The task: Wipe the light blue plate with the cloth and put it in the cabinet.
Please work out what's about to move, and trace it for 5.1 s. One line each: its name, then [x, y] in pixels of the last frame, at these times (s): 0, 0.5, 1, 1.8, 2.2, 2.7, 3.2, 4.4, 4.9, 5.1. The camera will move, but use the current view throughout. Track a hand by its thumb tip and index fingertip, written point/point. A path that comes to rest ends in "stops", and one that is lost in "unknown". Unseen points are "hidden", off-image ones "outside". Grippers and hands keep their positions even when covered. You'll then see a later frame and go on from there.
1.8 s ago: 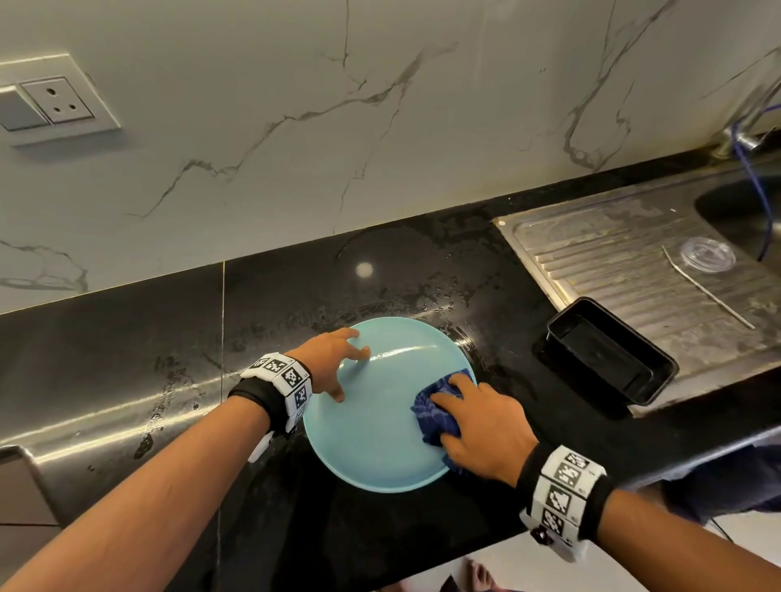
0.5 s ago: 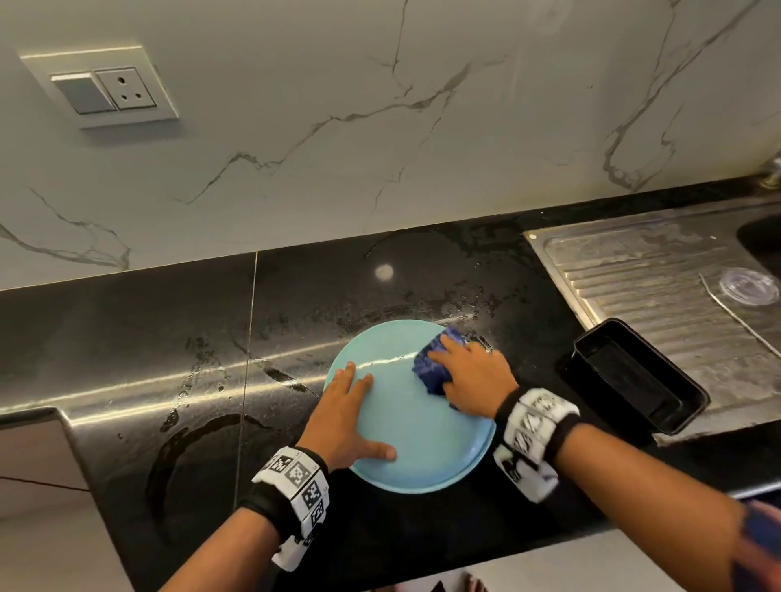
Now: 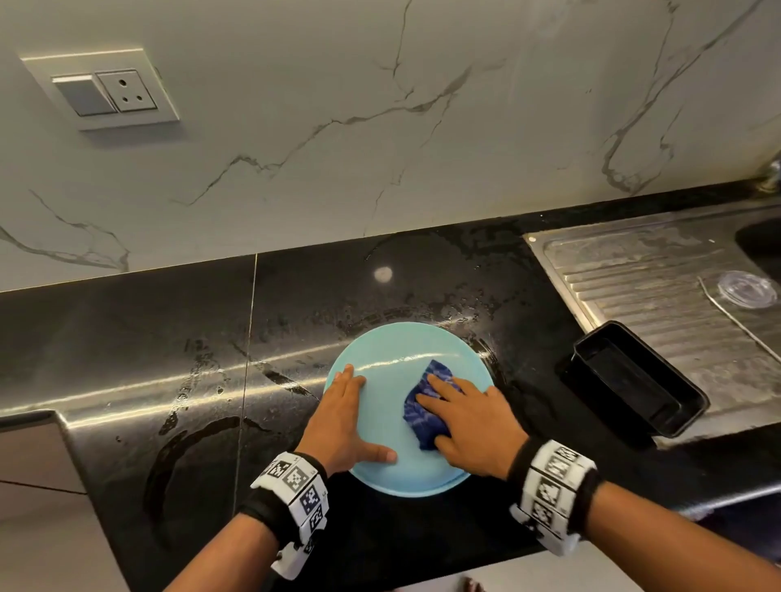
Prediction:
dark blue checked cloth: [430, 404] [408, 347] [431, 370] [442, 354] [448, 454] [390, 388] [390, 344] [453, 362] [342, 364] [321, 402]
left hand: [400, 453]/[359, 370] [399, 453]/[357, 366] [399, 450]/[352, 363] [400, 449]/[352, 363] [401, 452]/[355, 364] [401, 454]/[352, 367] [399, 456]/[354, 367] [409, 469]/[357, 384] [300, 376]/[320, 341] [351, 346]/[357, 330]
right hand: [437, 435]/[419, 392] [411, 365]/[400, 337] [443, 393]/[421, 359] [440, 361]/[439, 340] [459, 489]/[462, 458] [402, 416]/[382, 381] [393, 363]/[383, 336] [454, 368]/[459, 364] [351, 384]/[347, 363] [331, 433]/[326, 400]

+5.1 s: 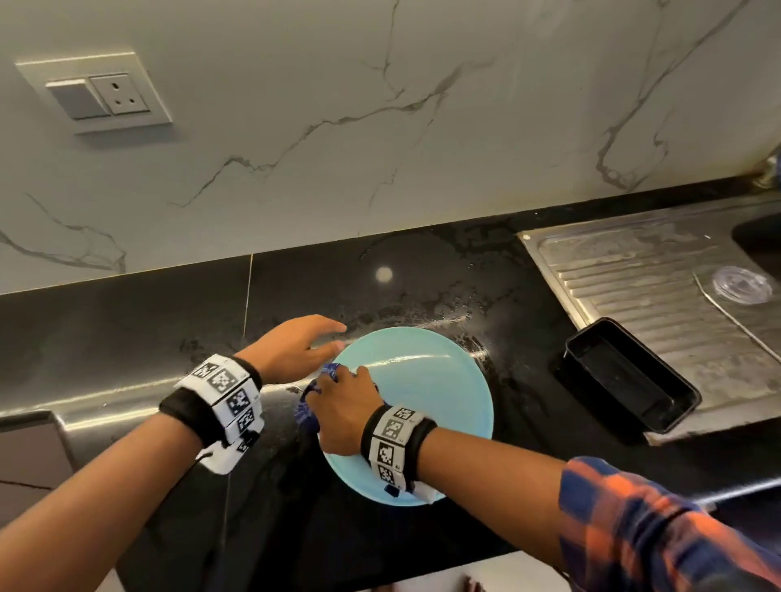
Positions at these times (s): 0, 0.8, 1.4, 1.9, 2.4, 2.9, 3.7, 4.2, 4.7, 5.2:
light blue plate: [406, 415] [403, 415] [403, 414] [402, 417] [401, 417] [403, 414] [407, 415] [411, 415] [413, 415] [415, 446]
dark blue checked cloth: [312, 400] [408, 493] [452, 454] [415, 428] [383, 374] [396, 365] [457, 465] [501, 429] [497, 423] [503, 414]
left hand: [341, 344]/[347, 329] [355, 423]/[385, 382] [352, 424]/[385, 382] [352, 428]/[364, 355] [359, 423]/[355, 352] [364, 422]/[359, 354] [371, 428]/[381, 362] [441, 585]/[431, 459] outside/[428, 466] [479, 567]/[432, 458]
right hand: [322, 431]/[317, 399] [443, 538]/[406, 511] [482, 486]/[446, 464] [438, 453]/[402, 424] [395, 400]/[377, 374] [407, 392]/[388, 363] [450, 470]/[460, 451] [493, 429]/[489, 411] [490, 423]/[478, 396] [496, 413]/[483, 384]

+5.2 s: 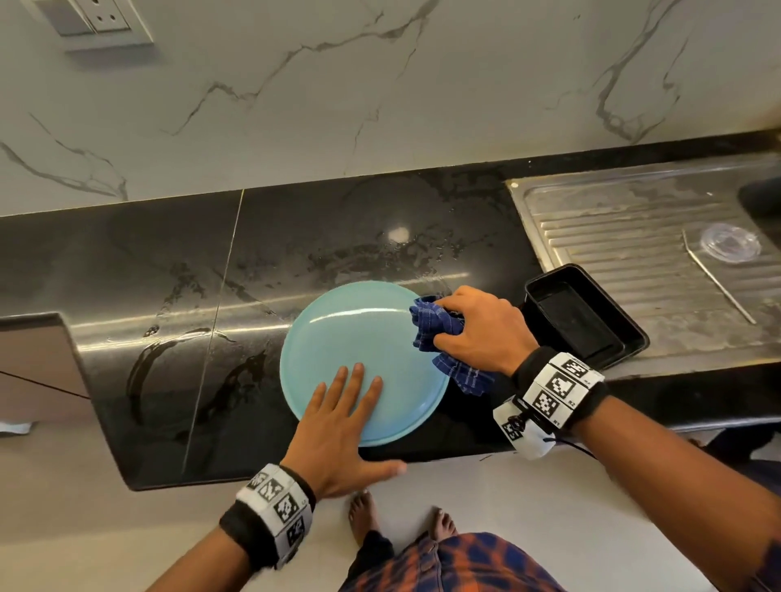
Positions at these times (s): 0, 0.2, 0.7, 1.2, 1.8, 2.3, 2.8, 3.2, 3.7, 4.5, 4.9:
light blue plate: [365, 363] [353, 389] [310, 309] [356, 341] [359, 347] [359, 349] [358, 350] [356, 345] [358, 342] [359, 345] [360, 349]
dark blue checked cloth: [443, 337] [434, 340] [413, 244] [391, 309] [348, 297] [361, 363] [334, 380] [306, 320] [398, 319] [359, 301] [304, 351]
left hand: [402, 462]/[378, 373] [359, 496]/[364, 413] [267, 299]/[276, 264] [277, 335]/[282, 338] [280, 358]/[284, 323] [280, 359]/[282, 331] [274, 362]/[281, 332] [283, 356]/[281, 335] [288, 356]/[280, 337] [285, 361]/[285, 337] [281, 361]/[286, 332]
right hand: [435, 334]/[429, 309] [426, 339]/[420, 313] [402, 239]/[396, 201] [382, 311]/[380, 282] [353, 310]/[353, 293] [376, 380]/[351, 363] [359, 377]/[321, 374] [331, 323]/[295, 317] [393, 313]/[400, 303] [361, 298]/[362, 298] [319, 377]/[293, 351]

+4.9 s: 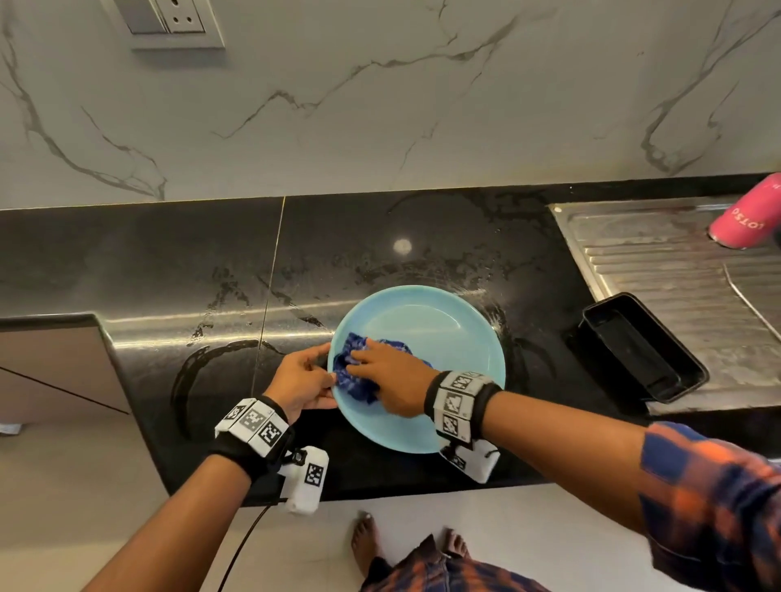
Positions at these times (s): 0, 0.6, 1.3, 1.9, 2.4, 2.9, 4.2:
dark blue checked cloth: [360, 369] [411, 341] [400, 418] [380, 317] [468, 387] [374, 419] [416, 429]
left hand: [336, 378]/[339, 347] [337, 380]/[334, 344] [334, 378]/[338, 358] [334, 378]/[331, 361] [337, 378]/[340, 358] [340, 379]/[344, 357] [341, 377]/[354, 354]
right hand: [376, 396]/[347, 367] [426, 359]/[402, 346] [433, 406]/[394, 416] [391, 331]/[374, 315] [463, 377]/[472, 366] [373, 399]/[396, 406] [437, 427]/[407, 438]

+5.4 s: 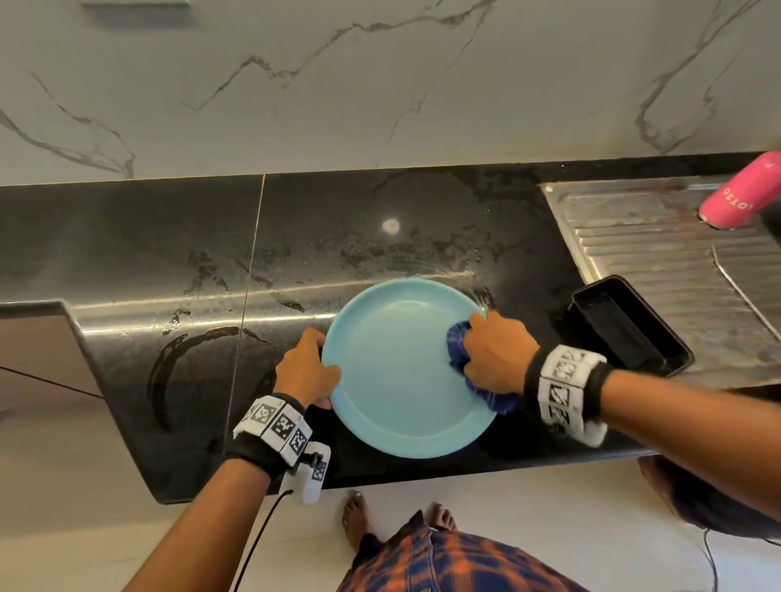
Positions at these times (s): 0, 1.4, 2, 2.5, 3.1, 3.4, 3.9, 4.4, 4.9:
light blue plate: [411, 367] [419, 373] [418, 370] [419, 370] [419, 372] [419, 372] [422, 364] [422, 356] [410, 290]
dark blue checked cloth: [471, 363] [374, 425] [423, 321] [436, 321] [376, 423] [427, 369] [639, 309] [632, 328] [663, 325]
left hand: [332, 367]/[328, 349] [330, 359]/[334, 358] [340, 355]/[332, 351] [349, 368]/[331, 352] [350, 367]/[334, 351] [353, 368]/[337, 355] [355, 343]/[345, 326] [353, 335]/[346, 316] [310, 288]/[306, 276]
right hand: [466, 358]/[472, 346] [391, 434]/[374, 428] [447, 330]/[424, 333] [443, 339]/[444, 320] [368, 413]/[384, 396] [416, 363]/[430, 356] [631, 306]/[627, 279] [607, 305]/[601, 276] [511, 357]/[490, 310]

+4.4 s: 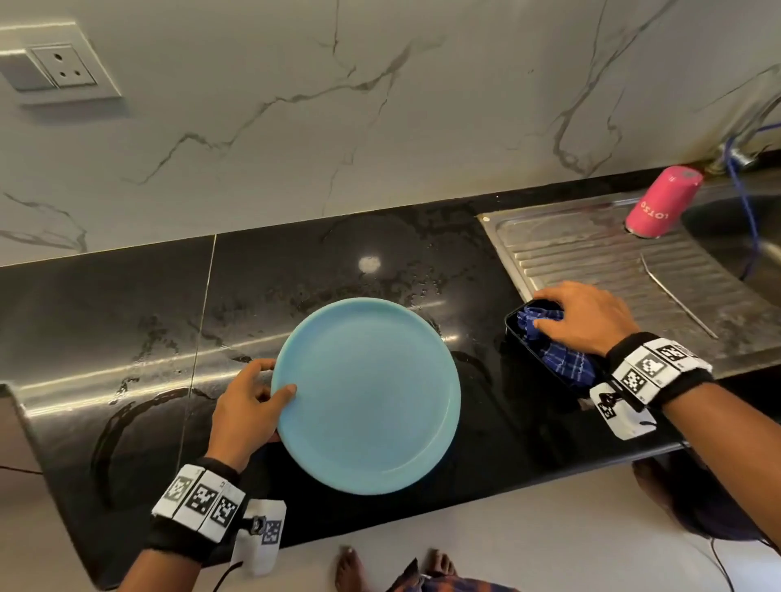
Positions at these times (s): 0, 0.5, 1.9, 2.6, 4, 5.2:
light blue plate: [366, 395] [333, 334] hidden hidden outside outside
left hand: [294, 383]/[285, 365] [236, 343]/[234, 332] unknown
right hand: [538, 324]/[531, 297] [436, 387]/[409, 345] unknown

